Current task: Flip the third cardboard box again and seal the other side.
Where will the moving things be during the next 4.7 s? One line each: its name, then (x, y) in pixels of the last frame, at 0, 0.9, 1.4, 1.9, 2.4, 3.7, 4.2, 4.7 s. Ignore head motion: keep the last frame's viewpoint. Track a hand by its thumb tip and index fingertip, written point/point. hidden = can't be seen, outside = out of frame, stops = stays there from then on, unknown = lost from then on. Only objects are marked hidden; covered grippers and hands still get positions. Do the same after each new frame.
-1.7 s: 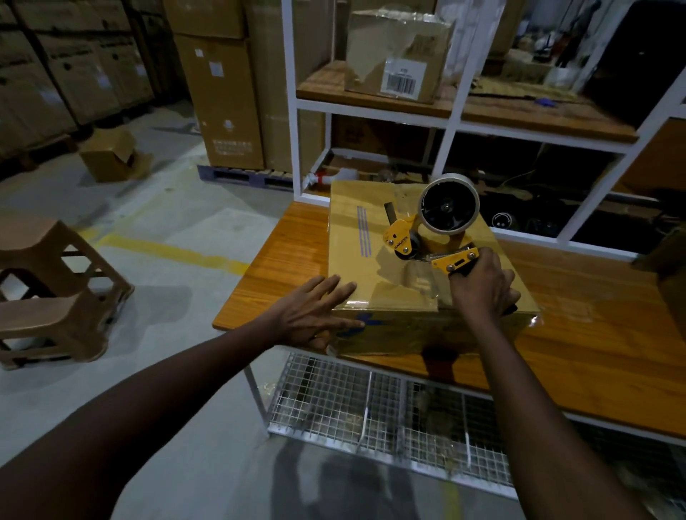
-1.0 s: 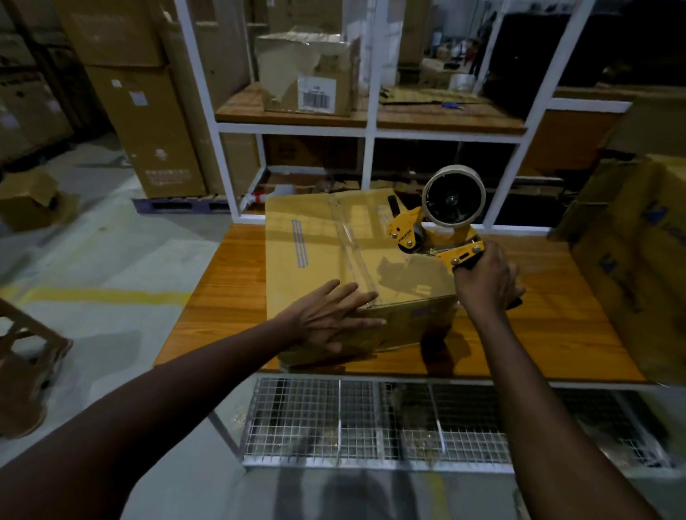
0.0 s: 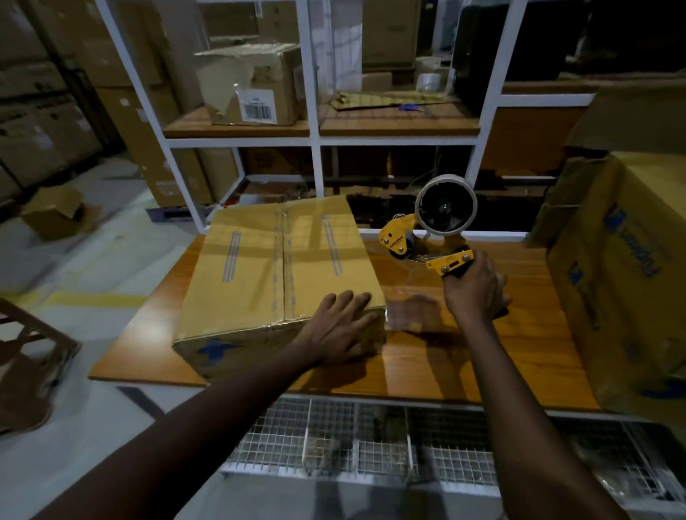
yellow-brown cardboard box: (282, 281) (280, 289) (271, 295) (225, 309) (227, 307) (247, 292) (236, 287) (236, 287)
yellow tape dispenser: (437, 238) (430, 221) (353, 215) (334, 225) (366, 225) (196, 240) (185, 236) (205, 251)
left hand: (373, 346)/(375, 307) (357, 362)/(346, 333) (300, 380)/(301, 334) (160, 346)/(135, 328) (346, 333)/(296, 302) (148, 317)/(159, 309) (161, 286)/(179, 291) (134, 315)/(134, 317)
right hand: (454, 272)/(466, 261) (444, 249)/(458, 239) (374, 242)/(383, 232) (354, 250)/(365, 241) (387, 250)/(398, 241) (229, 256)/(239, 240) (217, 257)/(227, 240) (231, 268)/(240, 250)

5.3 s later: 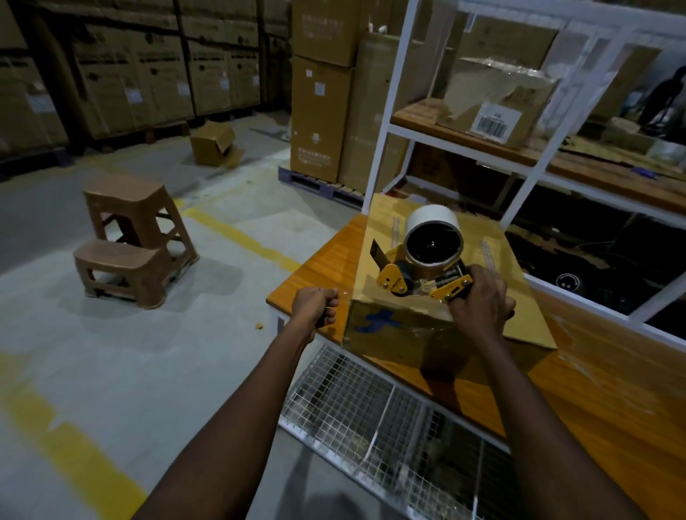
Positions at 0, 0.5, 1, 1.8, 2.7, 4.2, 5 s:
yellow-brown cardboard box: (439, 289) (439, 289) (439, 289) (449, 280) (460, 287) (467, 289) (469, 293)
yellow tape dispenser: (427, 268) (418, 287) (417, 289) (417, 289) (528, 318) (620, 353) (624, 377)
left hand: (335, 292)/(335, 299) (350, 295)/(345, 311) (346, 309)/(329, 306) (357, 318)/(353, 300) (382, 332)/(377, 300) (479, 344)/(483, 317) (517, 354)/(522, 329)
right hand: (457, 294)/(463, 275) (456, 307)/(464, 283) (453, 310)/(465, 285) (452, 314)/(462, 286) (556, 343)/(565, 316) (641, 391)/(644, 361) (652, 415)/(655, 390)

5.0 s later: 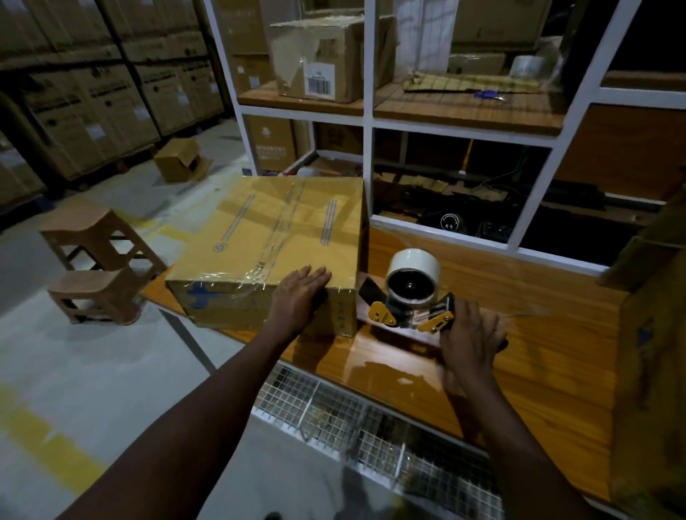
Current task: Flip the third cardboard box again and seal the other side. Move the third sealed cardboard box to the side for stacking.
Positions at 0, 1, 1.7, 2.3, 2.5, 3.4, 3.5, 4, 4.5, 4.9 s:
yellow tape dispenser: (412, 302) (396, 306) (409, 338) (451, 332) (450, 346) (459, 350) stops
left hand: (322, 299)/(326, 275) (325, 289)/(331, 265) (318, 296)/(325, 275) (313, 301)/(323, 276) (314, 304)/(324, 275) (159, 260)/(167, 249) (148, 275)/(161, 261) (171, 289)/(173, 277) (180, 288)/(176, 263) (183, 287)/(197, 269)
right hand: (449, 334)/(453, 309) (409, 338)/(420, 326) (427, 371)/(439, 361) (466, 367)/(488, 358) (462, 376)/(482, 368) (224, 264)/(235, 244) (208, 260)/(217, 243) (210, 257)/(211, 250) (207, 260)/(212, 256) (203, 259)/(211, 255)

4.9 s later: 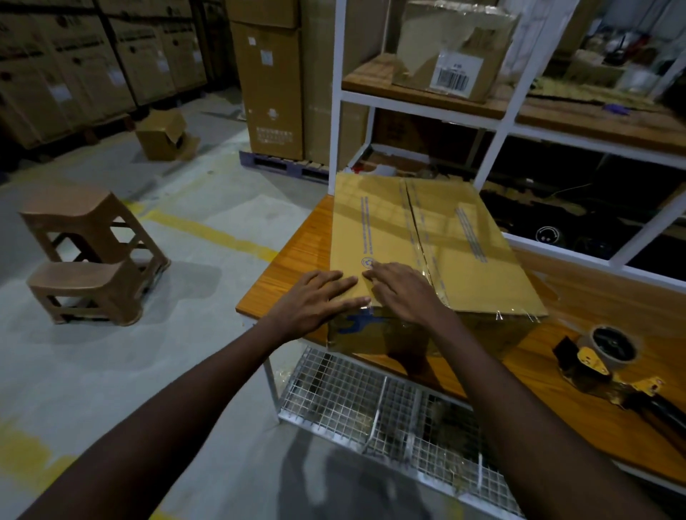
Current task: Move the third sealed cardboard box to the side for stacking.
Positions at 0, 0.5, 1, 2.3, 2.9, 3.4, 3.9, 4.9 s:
left hand: (344, 312)/(364, 291) (336, 327)/(361, 306) (375, 310)/(372, 276) (482, 318)/(474, 274) (533, 325)/(511, 285) (533, 315)/(497, 278) (398, 300)/(387, 276) (399, 338)/(358, 295)
right hand: (375, 281)/(366, 272) (384, 295)/(386, 289) (404, 311)/(408, 279) (528, 309)/(511, 296) (539, 322)/(531, 305) (522, 318)/(532, 307) (508, 316)/(520, 298) (466, 360)/(496, 322)

